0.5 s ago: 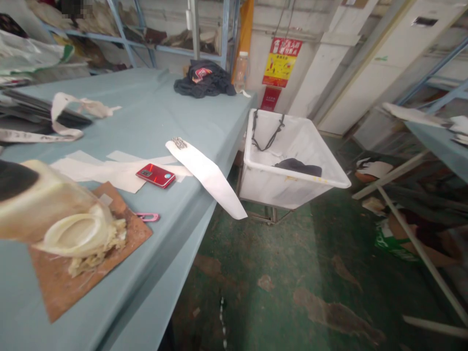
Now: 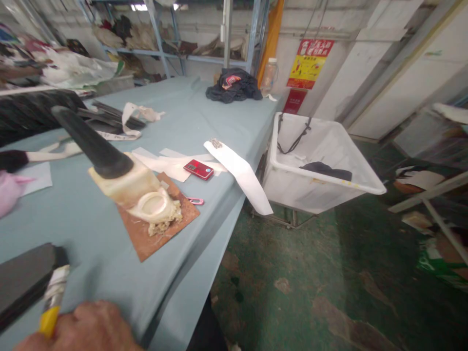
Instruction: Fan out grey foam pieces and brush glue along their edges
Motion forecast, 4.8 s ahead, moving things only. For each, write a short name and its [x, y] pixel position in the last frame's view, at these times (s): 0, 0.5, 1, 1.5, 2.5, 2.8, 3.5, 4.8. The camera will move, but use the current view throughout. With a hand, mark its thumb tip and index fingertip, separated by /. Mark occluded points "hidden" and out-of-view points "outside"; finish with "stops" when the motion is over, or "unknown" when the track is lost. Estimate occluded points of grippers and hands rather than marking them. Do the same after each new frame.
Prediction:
yellow-handled glue brush: hidden [82, 326] [78, 337] [83, 333] [78, 332] [74, 342] [76, 338] outside

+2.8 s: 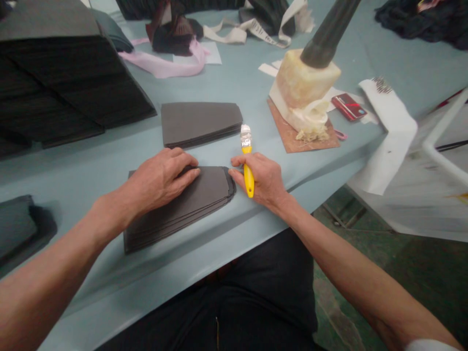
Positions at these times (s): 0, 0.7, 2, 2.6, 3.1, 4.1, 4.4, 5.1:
yellow-handled glue brush: [247, 162] [249, 161] [222, 169] [225, 173] [227, 177] stops
stack of grey foam pieces: [179, 203] [181, 206] [191, 201] [193, 201] [189, 201] [190, 203] [185, 205] [183, 203]
left hand: [199, 172]/[197, 170] [197, 181]/[196, 174] [165, 244]/[176, 175] [168, 251]/[174, 178] [124, 261]/[107, 218] [131, 227]/[137, 219] [127, 226]/[133, 217] [126, 225]/[133, 214]
right hand: [229, 170]/[233, 167] [231, 170]/[233, 166] [218, 215]/[210, 181] [223, 210]/[213, 184] [222, 207]/[214, 187] [218, 214]/[214, 189] stops

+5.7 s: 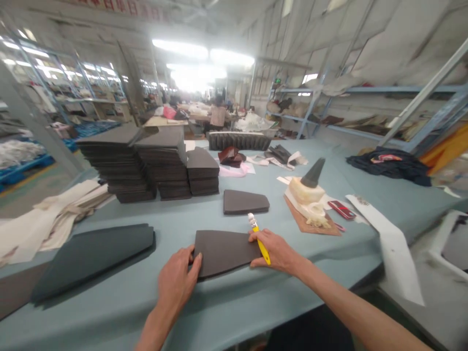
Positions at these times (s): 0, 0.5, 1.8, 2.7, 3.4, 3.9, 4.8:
yellow-handled glue brush: [259, 239] [258, 239] [260, 240] [263, 242] [270, 243] [274, 240] [272, 238]
left hand: [196, 253]/[197, 249] [193, 254]/[194, 249] [195, 253]/[192, 249] [196, 255]/[190, 250] [195, 257]/[194, 253] [190, 253]/[188, 254] [188, 252]/[184, 253]
right hand: [250, 269]/[251, 243] [250, 268]/[249, 243] [248, 270]/[250, 243] [251, 272]/[252, 246] [260, 265]/[260, 246] [261, 253]/[263, 244] [259, 249]/[261, 239]

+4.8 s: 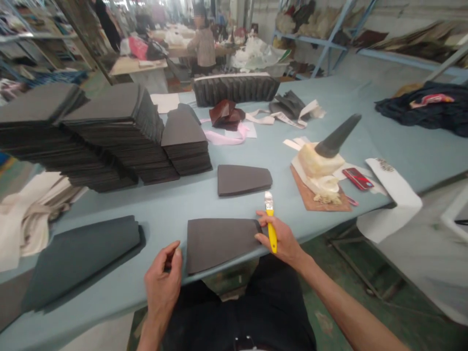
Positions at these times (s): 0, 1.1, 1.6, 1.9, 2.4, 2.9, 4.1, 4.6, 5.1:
yellow-handled glue brush: [271, 222] [303, 197] [299, 184] [294, 194] [262, 215] [225, 229] [89, 230] [224, 200] [269, 213]
dark grey tapered sheet: [84, 255] [84, 255] [84, 255] [84, 255] [84, 255] [77, 251] [51, 278] [183, 235] [223, 237]
left hand: [179, 249]/[178, 244] [221, 195]/[224, 194] [225, 183]/[229, 182] [185, 216]/[185, 208] [114, 253]/[107, 248] [78, 256]/[88, 254] unknown
right hand: [257, 233]/[259, 223] [308, 193]/[298, 194] [307, 176]/[298, 183] [296, 188]/[294, 195] [258, 215]/[260, 219] [218, 227]/[212, 226] [71, 250]/[79, 248] [209, 211]/[212, 209] [255, 221]/[260, 218]

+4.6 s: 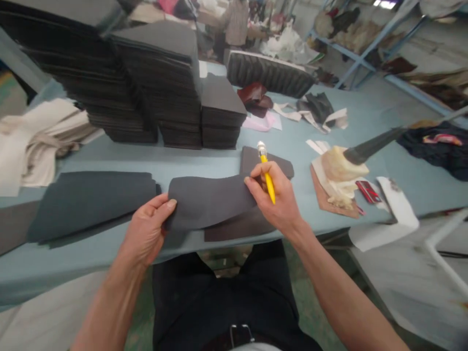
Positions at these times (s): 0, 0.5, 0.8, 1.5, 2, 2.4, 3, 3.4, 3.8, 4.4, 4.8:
yellow-handled glue brush: [267, 173] [295, 199] [294, 203] [292, 204] [290, 202] [292, 202] [323, 181] [315, 153] [287, 129] [269, 130] [281, 133]
dark grey tapered sheet: [211, 201] [245, 213] [246, 218] [241, 216] stops
left hand: [184, 202]/[180, 198] [223, 210]/[206, 217] [225, 215]/[205, 224] [218, 216]/[201, 227] [219, 217]/[201, 227] [219, 214]/[200, 226] [226, 185]/[213, 188] [251, 161]/[249, 164] [259, 167]/[259, 169] [256, 169]/[257, 171] [259, 166]/[258, 170]
right hand: [247, 181]/[251, 179] [278, 205]/[283, 203] [277, 208]/[283, 207] [275, 208]/[282, 208] [275, 208]/[277, 205] [276, 208]/[279, 206] [319, 181]/[308, 178] [325, 143]/[305, 153] [288, 117]/[279, 134] [264, 123]/[260, 136] [276, 127]/[272, 139]

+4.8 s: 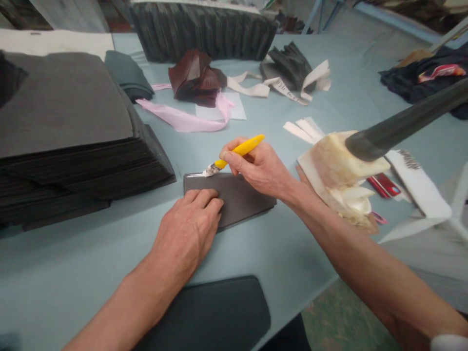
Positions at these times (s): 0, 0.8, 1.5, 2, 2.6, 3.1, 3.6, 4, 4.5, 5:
yellow-handled glue brush: [233, 155] [304, 162] [221, 227] [223, 232] [268, 219] [329, 194] [357, 199] [356, 223] [413, 250] [443, 257]
grey tapered foam piece: [228, 197] [228, 197] [228, 197] [228, 197] [228, 197] [228, 197] [228, 197] [230, 197] [232, 187] [208, 177]
left hand: [217, 212]/[219, 212] [222, 211]/[221, 206] [193, 204]/[215, 202] [197, 205]/[217, 203] [199, 201]/[215, 198] [210, 207]/[217, 204] [218, 231]/[216, 202] [215, 229]/[214, 202] [206, 213]/[207, 204] [173, 211]/[166, 208]
right hand: [214, 153]/[223, 165] [289, 160]/[288, 172] [199, 235]/[209, 233] [202, 239]/[207, 238] [253, 228]/[251, 226] [319, 193]/[309, 201] [344, 187]/[334, 202] [357, 216]/[329, 216] [417, 245]/[378, 235] [391, 259]/[388, 254]

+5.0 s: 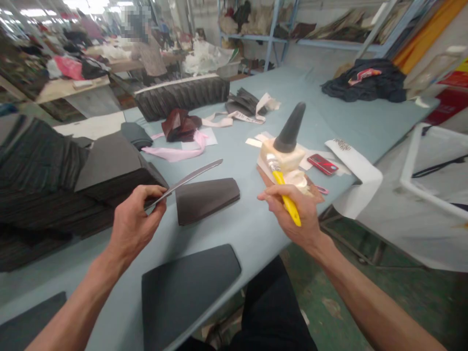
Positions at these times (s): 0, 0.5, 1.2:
yellow-handled glue brush: [283, 190] [222, 196] [154, 271]
grey tapered foam piece: [183, 182] [153, 242] [90, 313]
left hand: [164, 200]/[161, 201] [107, 288]/[108, 284] outside/[63, 339]
right hand: [266, 198]/[264, 196] [186, 242]/[206, 222] [110, 311]/[160, 273]

